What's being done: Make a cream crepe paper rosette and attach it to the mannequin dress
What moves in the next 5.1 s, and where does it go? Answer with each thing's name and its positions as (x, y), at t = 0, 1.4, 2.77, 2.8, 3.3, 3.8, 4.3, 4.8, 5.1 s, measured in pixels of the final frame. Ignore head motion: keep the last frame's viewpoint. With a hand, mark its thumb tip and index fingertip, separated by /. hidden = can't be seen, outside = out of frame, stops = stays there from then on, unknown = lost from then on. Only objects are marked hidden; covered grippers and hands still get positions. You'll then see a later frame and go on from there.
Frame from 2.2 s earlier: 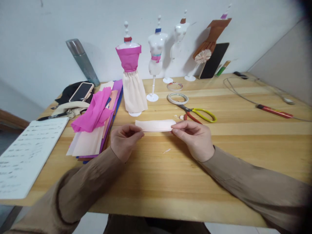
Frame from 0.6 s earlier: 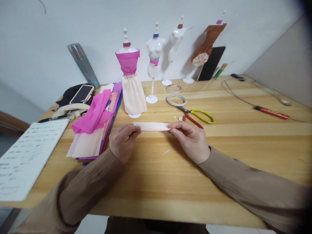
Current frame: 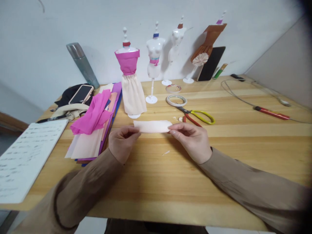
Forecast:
left hand: (142, 133)/(139, 131) (139, 130)/(143, 129) (139, 132)/(143, 129) (139, 132)/(143, 129) (139, 133)/(145, 128) (139, 131)/(142, 131) (139, 132)/(140, 132) stops

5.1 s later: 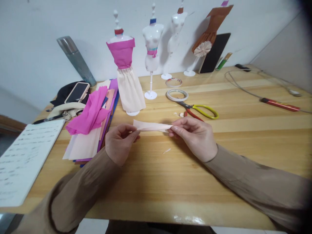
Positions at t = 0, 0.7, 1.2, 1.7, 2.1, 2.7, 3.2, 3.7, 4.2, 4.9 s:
left hand: (140, 130)/(138, 131) (141, 131)/(139, 132) (142, 133)/(139, 135) (140, 132)/(140, 128) (136, 129)/(141, 127) (137, 130)/(143, 128) (137, 129)/(142, 128) (137, 129)/(142, 128) (136, 129)/(138, 129) (139, 130)/(137, 130)
right hand: (169, 126)/(173, 128) (171, 128)/(175, 129) (172, 129)/(177, 130) (172, 128)/(169, 127) (171, 127)/(168, 124) (170, 128)/(169, 126) (171, 127)/(168, 123) (172, 128)/(170, 129) (169, 128)/(174, 132) (171, 129)/(175, 129)

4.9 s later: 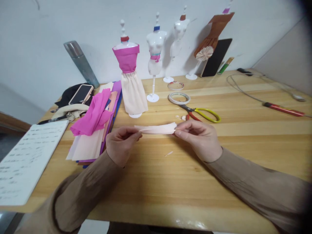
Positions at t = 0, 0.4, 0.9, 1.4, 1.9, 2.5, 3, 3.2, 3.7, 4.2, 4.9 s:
cream crepe paper strip: (157, 129) (158, 130) (158, 130) (157, 129) (157, 130) (157, 133) (159, 135) (159, 136) (159, 135) (158, 139) (157, 142)
left hand: (142, 132)/(140, 132) (144, 134)/(140, 133) (142, 133)/(141, 131) (138, 131)/(143, 129) (140, 131)/(144, 133) (141, 133)/(142, 135) (146, 139)/(143, 140) (147, 141)/(141, 143) (139, 137)/(149, 133) (150, 143)/(144, 145) (150, 141)/(149, 144)
right hand: (174, 132)/(177, 132) (174, 133)/(180, 134) (175, 131)/(176, 131) (175, 130)/(169, 126) (174, 130)/(169, 129) (172, 131)/(172, 133) (173, 132)/(175, 135) (173, 133)/(175, 135) (174, 134)/(175, 138) (172, 135)/(173, 140) (170, 139)/(171, 145)

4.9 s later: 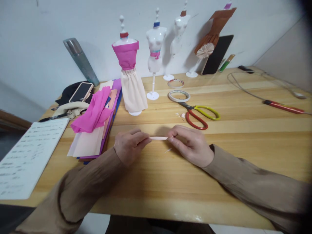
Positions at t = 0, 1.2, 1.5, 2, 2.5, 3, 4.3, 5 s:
cream crepe paper strip: (156, 138) (161, 145) (161, 145) (158, 140) (161, 143) (164, 137) (159, 140) (159, 139)
left hand: (150, 138)/(148, 141) (155, 145)/(155, 148) (158, 146)/(157, 150) (155, 142)/(156, 144) (159, 144)/(159, 146) (156, 142)/(154, 130) (153, 140)/(157, 132) (152, 137)/(153, 142)
right hand: (170, 136)/(170, 142) (160, 151)/(157, 141) (163, 146)/(163, 148) (172, 139)/(166, 127) (161, 144)/(164, 147) (166, 137)/(168, 140) (162, 141)/(163, 142) (162, 141)/(161, 138)

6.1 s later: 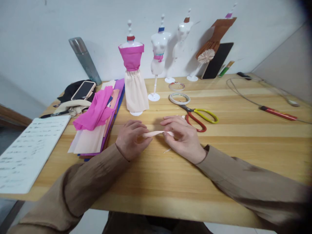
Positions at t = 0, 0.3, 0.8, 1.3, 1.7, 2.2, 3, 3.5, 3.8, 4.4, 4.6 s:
cream crepe paper strip: (159, 133) (157, 136) (157, 135) (157, 134) (155, 137) (158, 132) (157, 129) (159, 130) (150, 126) (149, 124) (148, 124)
left hand: (151, 137)/(150, 133) (158, 143)/(157, 128) (149, 133)/(142, 138) (154, 144)/(149, 120) (154, 138)/(158, 135) (150, 132)/(153, 135) (149, 133)/(153, 120) (152, 132)/(154, 136) (150, 127)/(147, 130) (149, 128)/(147, 130) (148, 126)/(145, 128)
right hand: (164, 132)/(164, 135) (163, 137)/(161, 140) (164, 136)/(160, 137) (164, 134)/(161, 135) (161, 137)/(157, 139) (188, 114)/(184, 113) (164, 130)/(161, 131) (167, 128)/(163, 123) (187, 116)/(196, 118) (199, 121)/(193, 114) (198, 119)/(196, 113)

